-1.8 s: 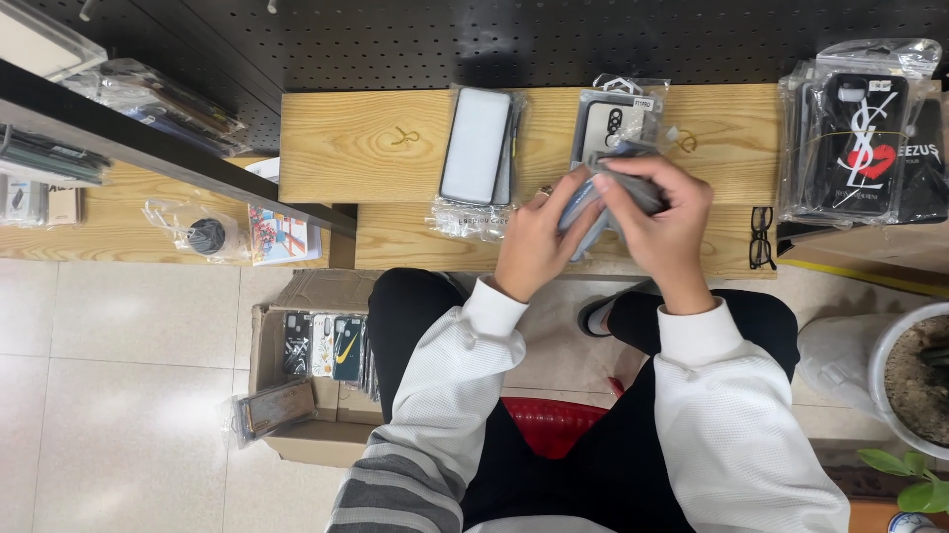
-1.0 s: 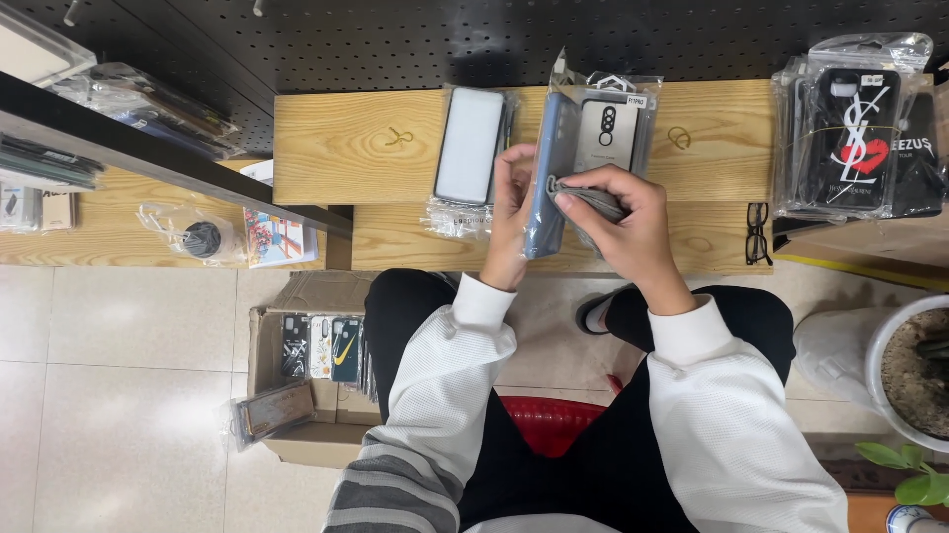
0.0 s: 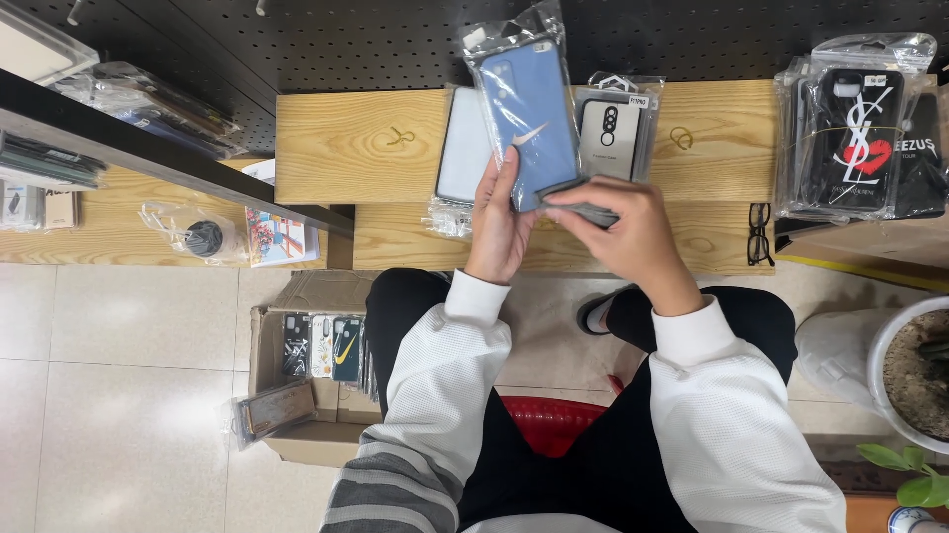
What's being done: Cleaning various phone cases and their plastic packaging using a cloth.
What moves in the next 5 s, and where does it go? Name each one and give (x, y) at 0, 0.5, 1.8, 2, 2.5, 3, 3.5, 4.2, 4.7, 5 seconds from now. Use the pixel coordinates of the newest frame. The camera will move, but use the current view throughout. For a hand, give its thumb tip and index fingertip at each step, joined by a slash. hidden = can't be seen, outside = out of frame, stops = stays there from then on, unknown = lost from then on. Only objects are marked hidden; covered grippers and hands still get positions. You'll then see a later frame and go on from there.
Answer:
gray cleaning cloth: (584, 209) (642, 191) (699, 164) (705, 158) (700, 157) (630, 170) (638, 176) (684, 161) (646, 176) (607, 197)
blue Nike phone case in plastic bag: (529, 118) (578, 144) (613, 153) stops
black HDK phone case in plastic bag: (464, 145) (464, 145) (464, 145) (474, 140) (471, 125) (552, 143) (584, 161) (602, 184) (601, 177) (590, 169)
left hand: (509, 154)/(524, 136) (546, 162)/(563, 150) (512, 173)/(475, 130) (498, 173)/(462, 136) (488, 163)/(463, 128) (511, 150)/(551, 120) (546, 180)/(550, 166) (566, 205)/(578, 185) (542, 169)/(557, 168) (530, 165)/(559, 161)
right hand: (553, 205)/(540, 198) (610, 160)/(605, 160) (675, 151)/(684, 140) (681, 133)/(690, 130) (687, 138)/(687, 125) (620, 155)/(628, 133) (608, 157)/(615, 152) (659, 135)/(664, 130) (611, 153)/(619, 146) (564, 187)/(569, 180)

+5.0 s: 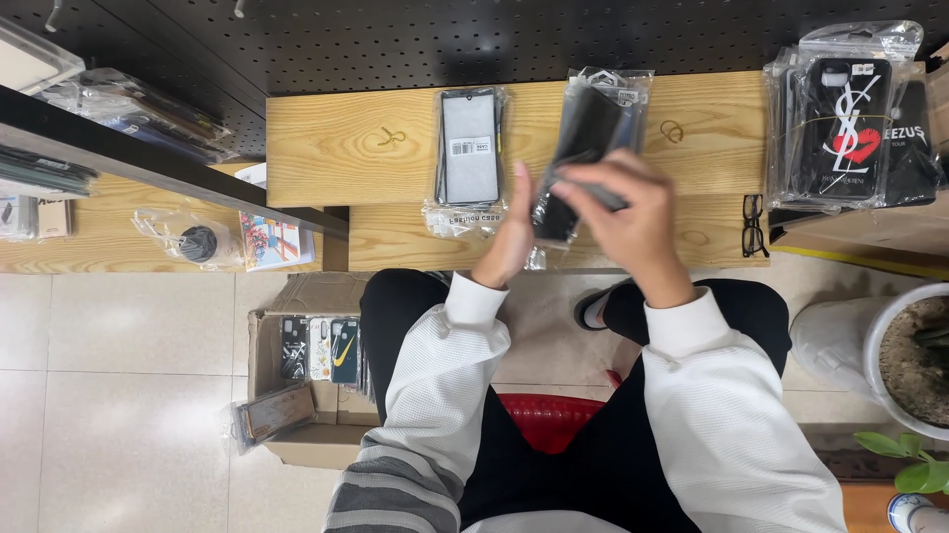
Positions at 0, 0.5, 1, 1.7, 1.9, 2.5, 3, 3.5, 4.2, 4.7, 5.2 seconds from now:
gray cleaning cloth: (596, 192) (654, 162) (595, 187) (611, 186) (649, 160) (620, 175) (649, 158) (680, 152) (674, 155) (659, 154) (651, 158)
black HDK phone case in plastic bag: (577, 164) (593, 187) (569, 156) (563, 155) (581, 168) (558, 152) (577, 164) (597, 189) (595, 190) (582, 174) (571, 165)
left hand: (519, 162)/(549, 157) (549, 169)/(586, 179) (512, 154)/(540, 140) (521, 174)/(543, 161) (553, 173)/(587, 164) (531, 159)/(561, 149) (548, 173)/(585, 168) (566, 194)/(587, 183) (560, 201)/(573, 193) (554, 180)/(592, 172) (534, 169)/(582, 174)
right hand: (553, 184)/(558, 176) (618, 138)/(627, 131) (558, 184)/(563, 172) (568, 181)/(572, 168) (611, 144)/(620, 134) (583, 168)/(588, 158) (614, 141)/(624, 136) (648, 124)/(659, 119) (639, 127)/(652, 123) (622, 134)/(632, 129) (613, 142)/(626, 136)

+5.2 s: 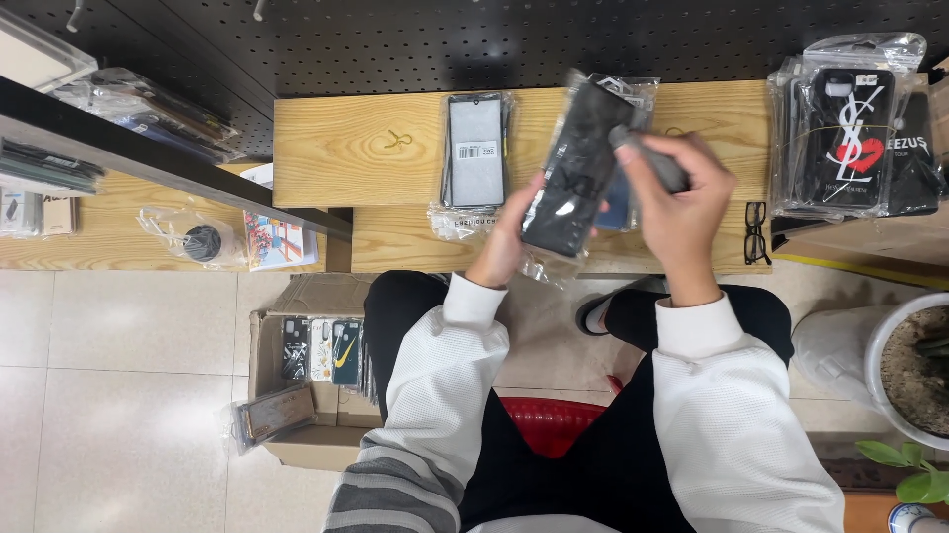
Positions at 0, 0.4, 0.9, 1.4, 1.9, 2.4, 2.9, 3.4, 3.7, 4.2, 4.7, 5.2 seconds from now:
gray cleaning cloth: (657, 164) (627, 179) (640, 178) (625, 187) (650, 186) (633, 208) (618, 193) (605, 202) (623, 186) (607, 200) (643, 176) (656, 179)
black HDK phone case in plastic bag: (578, 170) (563, 163) (587, 180) (585, 180) (588, 188) (546, 154) (468, 166) (526, 185) (548, 200) (536, 197) (574, 221) (577, 226)
left hand: (541, 174)/(589, 179) (537, 167)/(574, 166) (546, 172)/(595, 180) (535, 171)/(598, 177) (541, 175)/(597, 171) (437, 163)/(501, 126) (406, 145)/(462, 115) (471, 161)/(507, 145) (518, 151)/(544, 146) (505, 153)/(536, 144) (570, 172)/(582, 176) (582, 182)/(611, 197)
right hand: (620, 149)/(632, 143) (588, 172)/(598, 161) (600, 164)/(611, 155) (582, 181)/(597, 169) (614, 171)/(633, 114) (603, 186)/(633, 152) (585, 182)/(608, 133) (570, 196)/(576, 177) (586, 173)/(594, 159) (567, 195)/(569, 180) (604, 151)/(613, 146) (619, 151)/(623, 147)

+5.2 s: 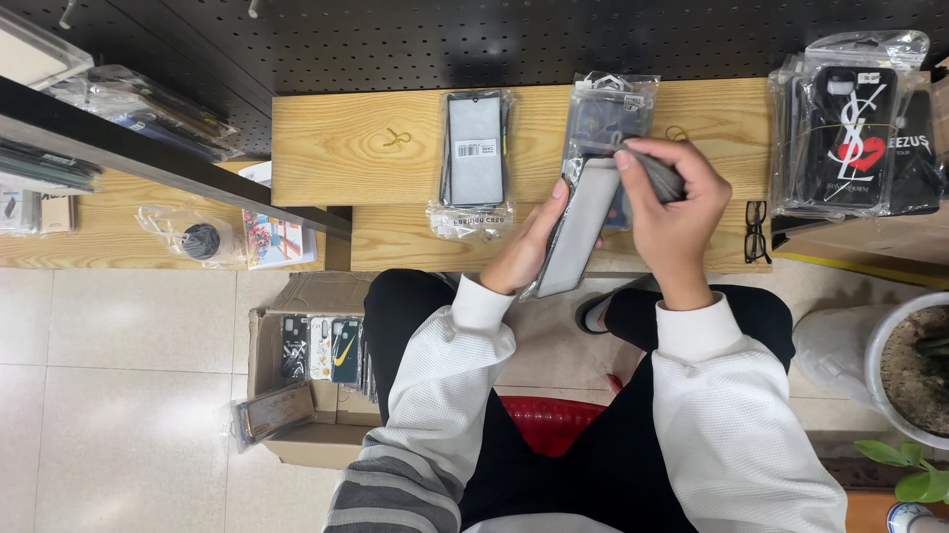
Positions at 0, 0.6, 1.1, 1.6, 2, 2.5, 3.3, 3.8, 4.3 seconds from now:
gray cleaning cloth: (658, 178) (607, 197) (571, 233) (569, 236) (630, 184) (582, 217) (619, 188) (592, 203) (592, 202)
black HDK phone case in plastic bag: (578, 225) (563, 219) (541, 196) (517, 186) (563, 217) (539, 193) (563, 206) (537, 192) (534, 191)
left hand: (583, 181)/(612, 196) (531, 169)/(543, 164) (506, 144)/(551, 155) (474, 152)/(545, 159) (542, 150)/(574, 156) (515, 150)/(568, 158) (515, 164)/(531, 162) (510, 131)/(526, 147) (516, 117)/(528, 144)
right hand: (620, 149)/(625, 146) (566, 181)/(569, 175) (534, 235)/(529, 230) (531, 247)/(524, 241) (592, 165)/(596, 161) (543, 208)/(537, 202) (579, 174)/(582, 164) (554, 199)/(549, 191) (559, 201)/(553, 192)

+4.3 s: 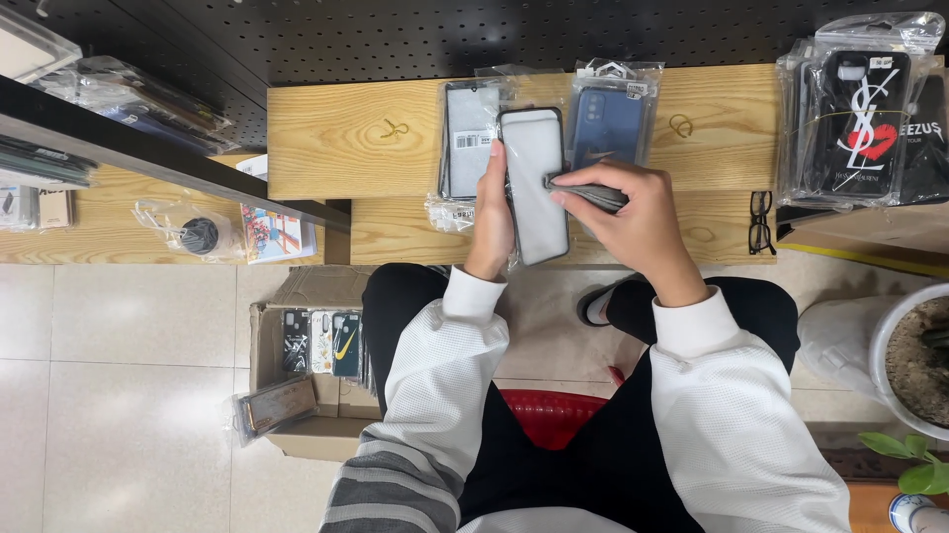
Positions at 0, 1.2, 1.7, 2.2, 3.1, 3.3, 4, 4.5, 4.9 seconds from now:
gray cleaning cloth: (593, 194) (621, 179) (597, 196) (638, 166) (583, 208) (594, 200) (633, 175) (620, 186) (578, 214)
black HDK phone case in plastic bag: (534, 184) (549, 193) (534, 184) (534, 182) (551, 195) (559, 200) (568, 215) (557, 195) (538, 181)
left hand: (514, 107)/(527, 135) (533, 134)/(565, 162) (511, 115)/(534, 134) (499, 141)/(541, 150) (530, 146)/(573, 145) (528, 166)/(548, 162) (575, 170)/(605, 204) (563, 156)/(568, 119) (539, 138)/(521, 101)
right hand: (559, 193)/(553, 185) (574, 175)/(578, 163) (559, 194)/(554, 187) (602, 144)/(604, 137) (541, 199)/(539, 193) (550, 183)/(551, 175) (608, 151)/(609, 149) (581, 164)/(585, 153) (533, 209)/(532, 199)

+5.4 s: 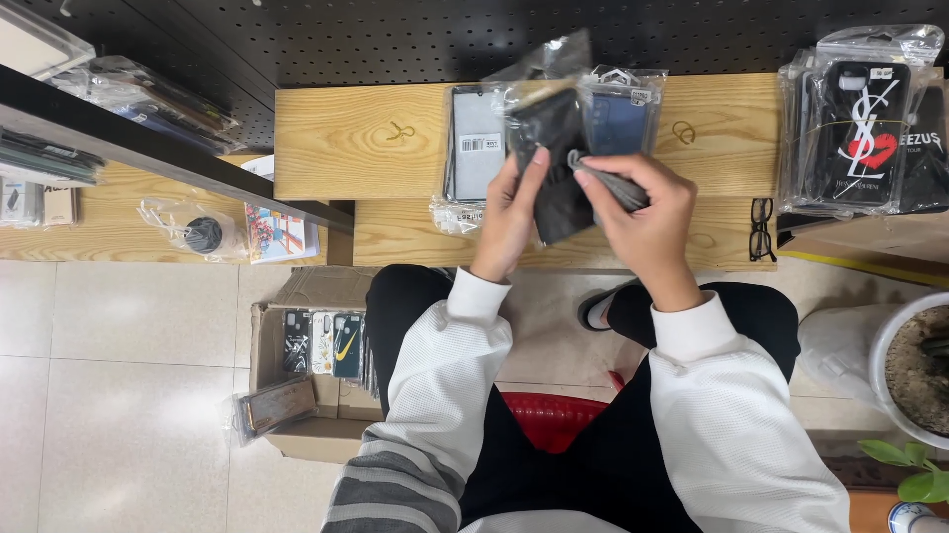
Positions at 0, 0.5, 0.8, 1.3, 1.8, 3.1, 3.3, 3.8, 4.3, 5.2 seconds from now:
gray cleaning cloth: (617, 188) (641, 180) (665, 164) (602, 193) (659, 183) (662, 173) (659, 174) (616, 189) (640, 160) (605, 188)
black HDK phone case in plastic bag: (552, 161) (588, 202) (590, 195) (508, 155) (611, 147) (603, 151) stops
dark phone case in barcode-labeled bag: (477, 147) (477, 147) (477, 147) (477, 147) (477, 147) (477, 143) (465, 130) (589, 122) (575, 127) (574, 144)
left hand: (542, 143)/(557, 148) (595, 193)/(607, 173) (592, 189)/(602, 171) (483, 142)/(504, 138) (576, 190)/(566, 153) (508, 186)/(470, 140) (493, 170)/(458, 131) (579, 189)/(582, 137) (553, 177)/(553, 110) (544, 207)/(543, 127)
right hand: (575, 170)/(577, 160) (600, 151)/(605, 145) (635, 137)/(639, 128) (571, 177)/(569, 157) (630, 152)/(637, 163) (675, 131)/(668, 129) (673, 130)/(666, 129) (615, 148)/(619, 136) (670, 128)/(667, 117) (569, 180)/(572, 171)

